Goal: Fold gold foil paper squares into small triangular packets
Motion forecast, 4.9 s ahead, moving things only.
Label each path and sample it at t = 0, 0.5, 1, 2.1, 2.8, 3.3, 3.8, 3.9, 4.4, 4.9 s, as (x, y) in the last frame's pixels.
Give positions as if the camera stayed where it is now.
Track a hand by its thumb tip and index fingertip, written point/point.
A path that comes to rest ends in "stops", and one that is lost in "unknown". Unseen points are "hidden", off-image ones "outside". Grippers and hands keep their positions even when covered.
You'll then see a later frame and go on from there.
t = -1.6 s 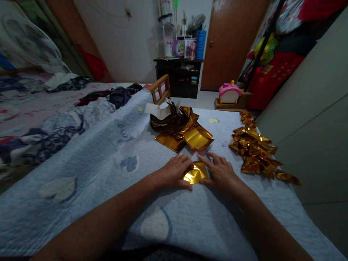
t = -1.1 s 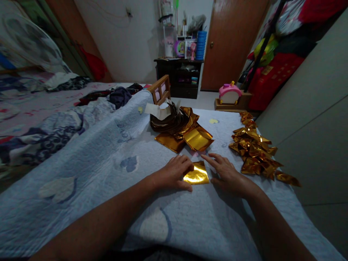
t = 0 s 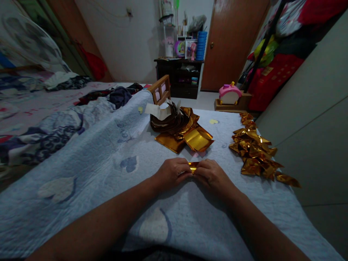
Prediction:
gold foil paper sheet with white backing: (194, 167) (195, 165) (194, 160) (194, 172) stops
left hand: (193, 174)/(192, 175) (190, 166)/(187, 169) (188, 166)/(189, 167) (191, 182)/(193, 182) (188, 178)/(188, 180) (188, 176)/(188, 178) (187, 175)/(186, 176) (187, 175)/(187, 177) (187, 176)/(187, 177) (191, 177)/(193, 179)
right hand: (192, 175)/(191, 176) (204, 167)/(203, 171) (204, 168)/(199, 166) (198, 180)/(196, 182) (200, 174)/(199, 180) (201, 174)/(201, 178) (200, 173)/(201, 178) (201, 173)/(201, 178) (200, 174)/(201, 177) (201, 174)/(201, 174)

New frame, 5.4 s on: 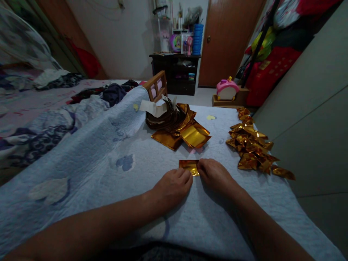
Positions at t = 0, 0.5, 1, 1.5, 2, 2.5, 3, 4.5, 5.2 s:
left hand: (187, 182)/(189, 180) (186, 184)/(189, 180) (180, 186)/(182, 185) (181, 176)/(181, 175) (183, 173)/(180, 176) (182, 170)/(180, 174) (180, 170)/(178, 172) (183, 182)/(188, 177) (179, 183)/(184, 177)
right hand: (200, 168)/(199, 172) (194, 171)/(191, 173) (188, 169)/(190, 169) (190, 172)/(190, 173) (191, 171)/(192, 173) (190, 169)/(192, 173) (191, 169)/(191, 170) (190, 168)/(191, 168) (200, 171)/(198, 159)

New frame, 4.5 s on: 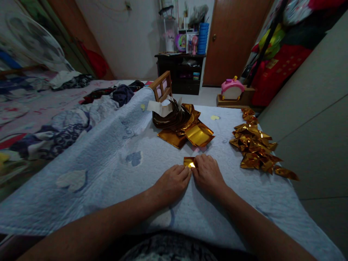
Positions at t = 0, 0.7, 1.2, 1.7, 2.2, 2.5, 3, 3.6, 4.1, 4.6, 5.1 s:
left hand: (187, 178)/(192, 174) (184, 179)/(188, 174) (184, 177)/(188, 174) (189, 171)/(188, 171) (189, 168)/(187, 172) (189, 169)/(186, 171) (189, 169)/(189, 170) (187, 169)/(184, 168) (185, 167)/(182, 169) (185, 166)/(185, 165) (188, 176)/(188, 173)
right hand: (194, 166)/(195, 166) (204, 168)/(202, 158) (207, 171)/(203, 167) (202, 170)/(204, 172) (202, 166)/(203, 170) (201, 166)/(203, 170) (199, 167)/(197, 172) (194, 168)/(195, 171) (193, 166)/(194, 169) (193, 166)/(193, 168) (192, 166)/(193, 165)

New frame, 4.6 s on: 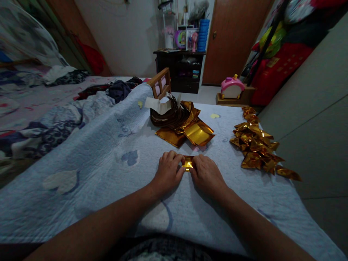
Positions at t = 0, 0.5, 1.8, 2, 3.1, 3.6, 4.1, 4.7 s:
gold foil paper sheet with white backing: (189, 164) (191, 163) (194, 164) (194, 164) (195, 167) (200, 168) (197, 160) (190, 161)
left hand: (184, 166)/(184, 165) (187, 176)/(187, 173) (188, 172)/(187, 170) (188, 170)/(187, 165) (192, 163)/(193, 160) (185, 159)/(182, 153) (200, 172)/(199, 162) (190, 156)/(188, 150)
right hand: (192, 166)/(193, 168) (191, 166)/(192, 164) (201, 171)/(200, 170) (200, 171)/(199, 170) (200, 164)/(195, 158) (200, 161)/(195, 159) (200, 166)/(200, 166) (204, 156)/(207, 154)

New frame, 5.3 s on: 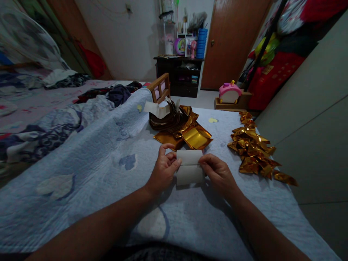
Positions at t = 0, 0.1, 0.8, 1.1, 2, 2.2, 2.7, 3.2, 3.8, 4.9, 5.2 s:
gold foil paper sheet with white backing: (190, 167) (191, 168) (187, 165) (189, 164) (188, 160) (189, 159) (190, 157) (191, 160) (193, 162) (191, 164) (191, 165)
left hand: (184, 159)/(177, 149) (184, 162)/(184, 161) (184, 162)/(185, 159) (186, 165)/(187, 160) (185, 166)/(188, 163) (185, 165)/(189, 162) (191, 168)/(189, 163) (191, 168)/(188, 165) (192, 168)/(184, 166) (193, 169)/(194, 162) (192, 168)/(193, 162)
right hand: (201, 163)/(200, 166) (203, 163)/(200, 165) (199, 173)/(191, 167) (193, 176)/(191, 171) (195, 169)/(193, 171) (196, 167)/(198, 169) (196, 165)/(203, 161) (196, 165)/(194, 162) unknown

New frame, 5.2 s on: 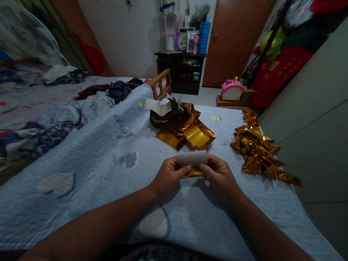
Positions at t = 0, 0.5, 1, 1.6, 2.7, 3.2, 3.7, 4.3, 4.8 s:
left hand: (195, 167)/(195, 161) (196, 169)/(195, 160) (192, 164)/(192, 164) (196, 172)/(193, 161) (191, 163)/(191, 162) (190, 161)/(190, 161) (192, 162)/(193, 159) (194, 162)/(195, 157) (191, 162)/(190, 157)

